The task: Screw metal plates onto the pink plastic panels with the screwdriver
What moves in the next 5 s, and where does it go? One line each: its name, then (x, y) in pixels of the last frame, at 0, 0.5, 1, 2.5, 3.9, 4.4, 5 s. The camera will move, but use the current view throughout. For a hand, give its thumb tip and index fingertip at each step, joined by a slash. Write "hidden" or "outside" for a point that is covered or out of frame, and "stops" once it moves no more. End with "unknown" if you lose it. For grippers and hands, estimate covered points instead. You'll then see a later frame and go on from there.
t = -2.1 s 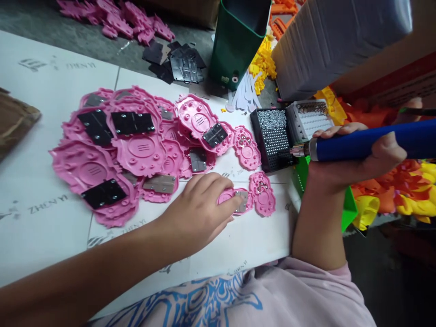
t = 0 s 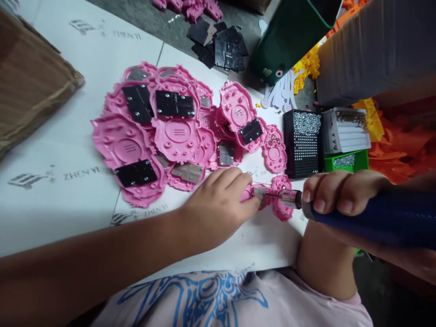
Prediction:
pink plastic panel with grey plate: (252, 195) (251, 196) (251, 175) (189, 121) stops
pink plastic panel: (281, 199) (281, 199) (281, 199) (253, 209) (257, 213) (257, 210) (258, 214)
left hand: (250, 203)/(253, 202) (252, 202)/(253, 200) (248, 192)/(262, 166) (239, 240)/(243, 209) (257, 197)/(258, 199) (256, 203)/(261, 200) (254, 200)/(258, 196)

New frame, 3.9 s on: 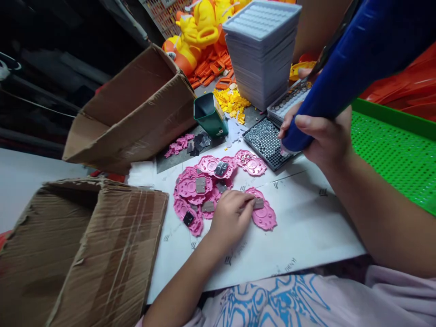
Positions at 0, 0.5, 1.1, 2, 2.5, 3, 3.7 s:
blue electric screwdriver: (351, 68) (344, 76) (331, 91) (315, 107) (310, 111) (325, 103) (319, 95)
left hand: (252, 200)/(257, 201) (259, 205)/(261, 200) (254, 203)/(255, 199) (257, 208)/(260, 204) (257, 208)/(261, 207) (255, 208)/(261, 208) (262, 210)/(268, 210)
right hand: (293, 120)/(297, 94) (296, 118)/(294, 85) (296, 117)/(294, 101) (294, 116)/(304, 108) (296, 116)/(303, 107) (312, 104)/(311, 114) (296, 106)/(291, 113)

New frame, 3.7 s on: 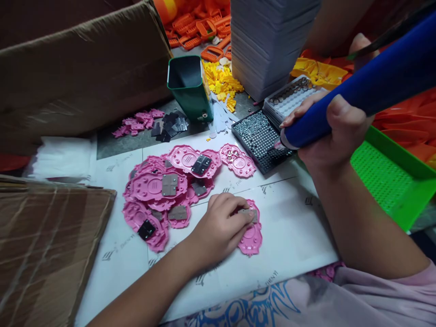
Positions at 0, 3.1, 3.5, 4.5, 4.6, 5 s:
blue electric screwdriver: (361, 95) (325, 149) (315, 110) (288, 149) (284, 154) (269, 176)
pink plastic panel: (250, 230) (244, 223) (245, 203) (246, 205) stops
grey metal plate: (249, 215) (243, 205) (244, 202) (253, 202) stops
left hand: (246, 220)/(253, 220) (244, 213)/(253, 208) (252, 224)/(253, 205) stops
right hand: (325, 104)/(311, 112) (378, 122)/(323, 137) (319, 104)/(300, 121) unknown

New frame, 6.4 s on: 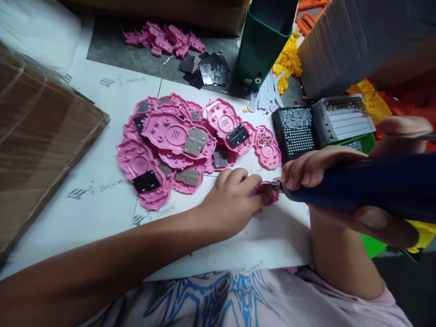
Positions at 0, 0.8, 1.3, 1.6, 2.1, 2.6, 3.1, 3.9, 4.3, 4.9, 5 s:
blue electric screwdriver: (364, 186) outside (435, 131) outside (398, 184) (398, 183) (388, 196) outside outside outside outside
pink plastic panel: (261, 193) (253, 193) (253, 191) (251, 189) (254, 190) (255, 189) (256, 188) (252, 190) (252, 190) (250, 187) (250, 186)
grey metal plate: (266, 193) (261, 193) (261, 191) (260, 189) (263, 189) (265, 188) (264, 187) (260, 190) (260, 189) (257, 186) (257, 184)
right hand: (374, 224)/(333, 182) (424, 130)/(390, 135) (430, 127)/(390, 131) outside (425, 217)/(360, 183) (411, 209)/outside (389, 233)/(352, 191) (416, 132)/(416, 119) (411, 132)/(381, 134) outside outside

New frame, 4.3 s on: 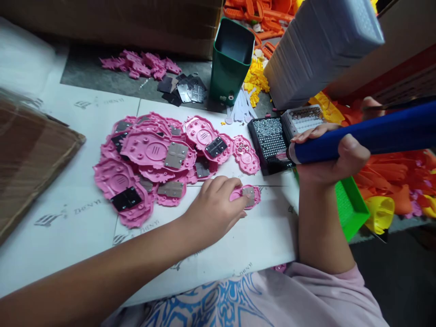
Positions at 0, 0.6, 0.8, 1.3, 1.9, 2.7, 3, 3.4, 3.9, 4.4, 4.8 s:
blue electric screwdriver: (364, 136) (369, 161) (349, 177) (317, 180) (314, 190) hidden hidden hidden (406, 176) (390, 164) (387, 158)
pink plastic panel: (241, 196) (238, 194) (239, 193) (245, 192) (245, 191) (232, 190) (232, 190) (232, 190) (232, 190) (159, 150) (150, 150)
grey metal plate: (249, 195) (245, 192) (245, 191) (250, 191) (250, 190) (242, 189) (242, 189) (242, 189) (236, 190) (166, 145) (156, 148)
right hand: (341, 139)/(324, 140) (387, 162)/(382, 131) (371, 198)/(364, 178) (337, 203)/(334, 165) (327, 217)/(312, 178) unknown

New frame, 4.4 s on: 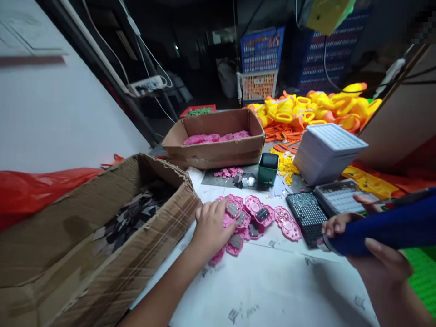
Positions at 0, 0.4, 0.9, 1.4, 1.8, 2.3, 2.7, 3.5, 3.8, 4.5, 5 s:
blue electric screwdriver: (385, 229) (390, 225) (417, 220) (396, 219) (408, 218) (429, 213) outside outside outside outside (433, 197)
pink plastic panel: (287, 223) (287, 223) (288, 224) (288, 246) (290, 248) (290, 248) (290, 248) (293, 252) (302, 287) (300, 280) (301, 280)
black metal plate: hidden hidden hidden hidden hidden hidden (278, 207) (293, 240) (304, 270) (301, 265) (302, 264)
left hand: (234, 222)/(229, 201) (227, 191)/(225, 201) (284, 236)/(282, 229) (305, 302)/(294, 259) (256, 185)/(254, 181) (252, 181)/(250, 179) (271, 206)/(279, 199) (291, 249)/(290, 250) (297, 273)/(300, 278) (294, 269)/(302, 271) (297, 267)/(301, 272)
right hand: (370, 236)/(359, 197) (366, 233)/(360, 200) (367, 231)/(363, 194) (367, 228)/(366, 195) (367, 226)/(369, 193) (368, 226)/(367, 197) (369, 225)/(365, 194) (386, 218)/(384, 211) (392, 213)/(399, 195) (375, 198)/(373, 196) (379, 198)/(377, 202)

